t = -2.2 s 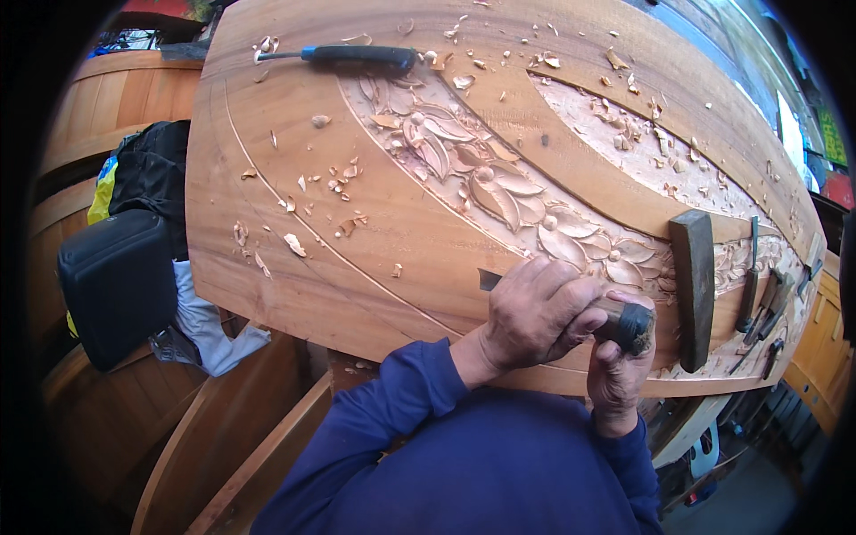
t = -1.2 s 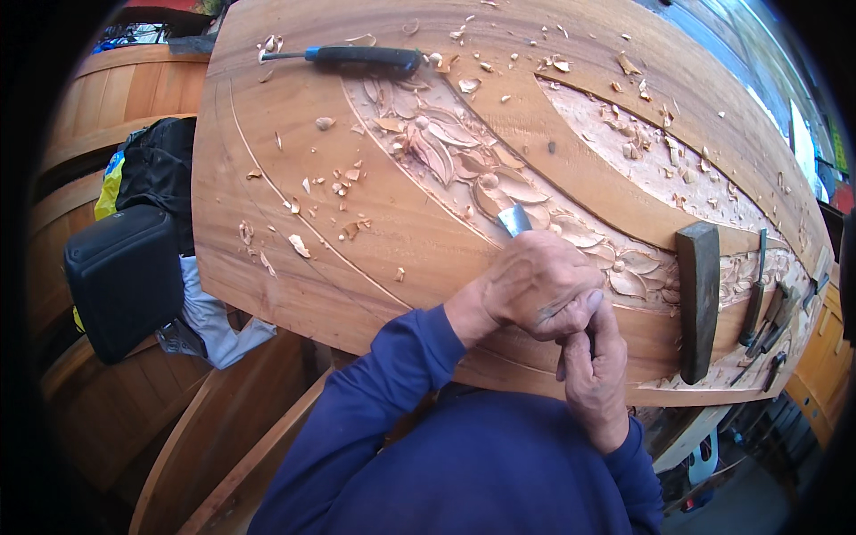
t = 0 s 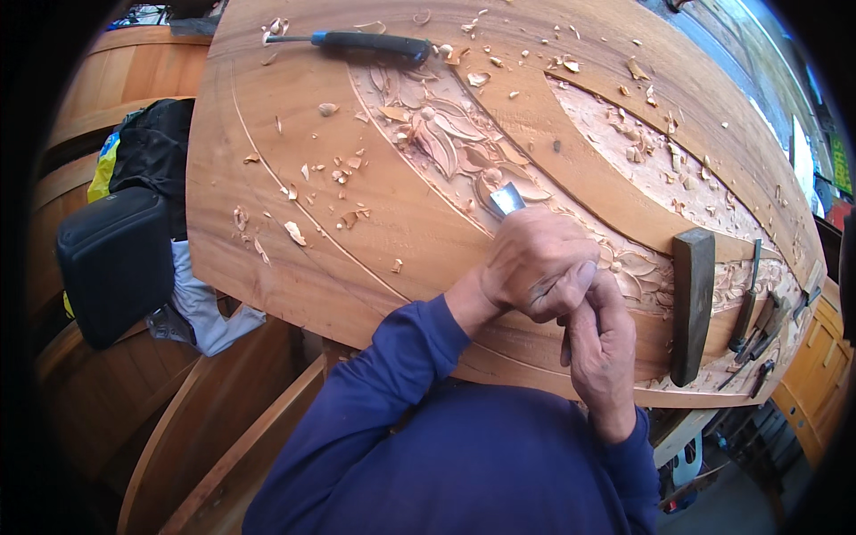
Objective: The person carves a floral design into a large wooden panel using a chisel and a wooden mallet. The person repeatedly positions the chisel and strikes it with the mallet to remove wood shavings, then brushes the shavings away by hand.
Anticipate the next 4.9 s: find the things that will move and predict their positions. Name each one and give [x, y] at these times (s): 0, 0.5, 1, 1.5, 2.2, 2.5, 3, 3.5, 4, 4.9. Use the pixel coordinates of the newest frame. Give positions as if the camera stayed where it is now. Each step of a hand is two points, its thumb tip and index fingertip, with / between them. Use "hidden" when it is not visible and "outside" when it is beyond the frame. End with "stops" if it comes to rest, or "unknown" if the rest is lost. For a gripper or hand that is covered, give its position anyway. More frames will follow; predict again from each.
wide chisel with wooden handle: [514, 210] [501, 200] [597, 266] [598, 140] [473, 99] [470, 122] [462, 121] [466, 138] [457, 138] [476, 139]
left hand: [587, 274]/[576, 267] [536, 292]/[551, 271] [527, 247]/[505, 209] [486, 144]/[477, 120] [362, 16]/outside [401, 11]/[422, 13] [392, 14]/[403, 28] [376, 18]/[396, 43] [386, 35]/[410, 57] [404, 20]/[401, 28]
right hand: [574, 294]/[566, 284] [529, 318]/[532, 269] [661, 325]/[629, 226] [637, 77]/[608, 43] [478, 8]/[450, 1] [431, 14]/[411, 13] [423, 19]/[407, 21] [409, 29]/[399, 33] [427, 47]/[413, 53] [409, 24]/[395, 27]

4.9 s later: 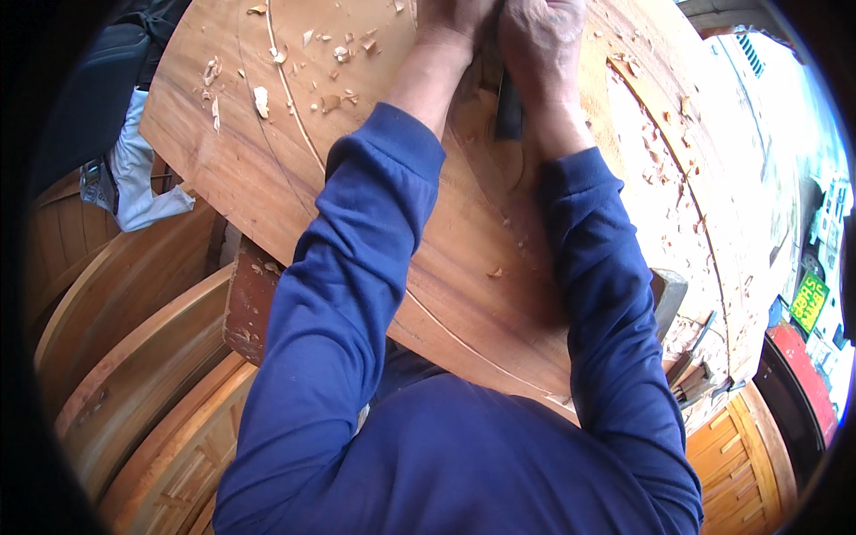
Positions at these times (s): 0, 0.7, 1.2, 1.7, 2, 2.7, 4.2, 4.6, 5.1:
wide chisel with wooden handle: [507, 83] [516, 77] [517, 87] [522, 97] [515, 108] [518, 106] [629, 101] [641, 249] [519, 291]
left hand: outside outside outside outside outside outside outside outside [492, 342]/[502, 314]
right hand: outside outside outside outside outside outside [696, 57]/[678, 35] [645, 290]/[703, 291] [506, 342]/[533, 302]

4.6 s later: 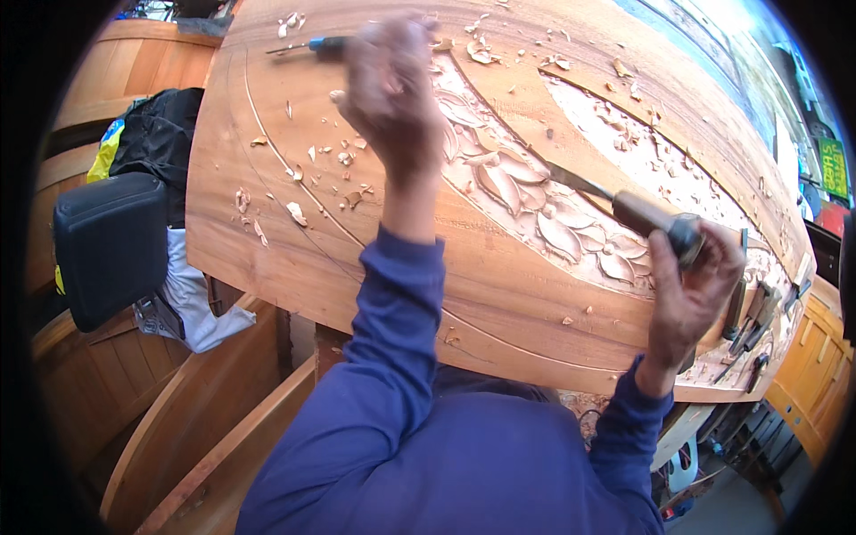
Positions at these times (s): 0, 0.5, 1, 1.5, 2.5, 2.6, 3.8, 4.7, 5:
wide chisel with wooden handle: [631, 210] [558, 293] [523, 229] [521, 213] [627, 299] [624, 299] [633, 309] stops
left hand: [414, 38]/[420, 31] [548, 340]/[548, 314] [575, 299]/[549, 293] [566, 282]/[542, 279] [507, 182]/[526, 149] [492, 170]/[509, 141] [423, 102]/[407, 76] [432, 102]/[417, 77] [422, 106]/[407, 83]
right hand: [653, 242]/[701, 217] [564, 338]/[574, 297] [540, 328]/[544, 294] [531, 316]/[537, 284] [616, 325]/[641, 291] [615, 328]/[640, 294] unknown

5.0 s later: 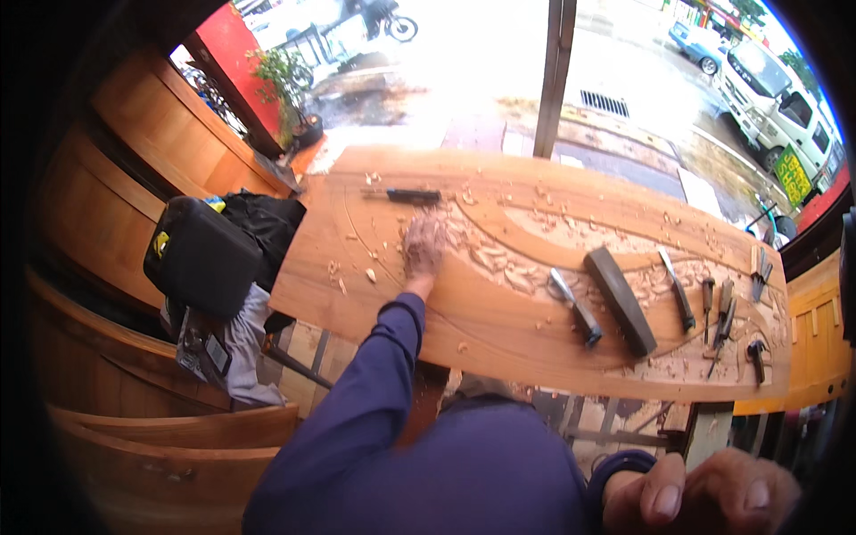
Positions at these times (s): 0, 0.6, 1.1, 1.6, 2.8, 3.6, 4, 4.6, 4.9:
left hand: [441, 228]/[432, 216] [443, 224]/[433, 212] [439, 223]/[430, 210] [442, 223]/[432, 210] [361, 210]/[351, 201] [362, 206]/[345, 198] unknown

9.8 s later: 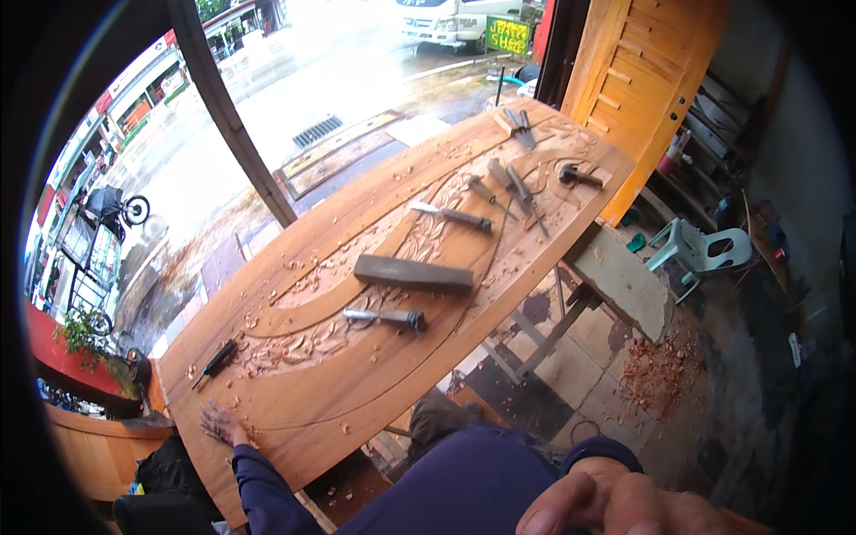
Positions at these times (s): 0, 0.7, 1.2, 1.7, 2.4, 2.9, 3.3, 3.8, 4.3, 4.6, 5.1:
wide chisel with wooden handle: [387, 317] [387, 317] [387, 317] [387, 317] [387, 317] [416, 288] [429, 266] stops
dark wooden block mallet: [413, 274] [413, 274] [402, 265] [408, 270] [440, 226] [467, 189] [481, 189] stops

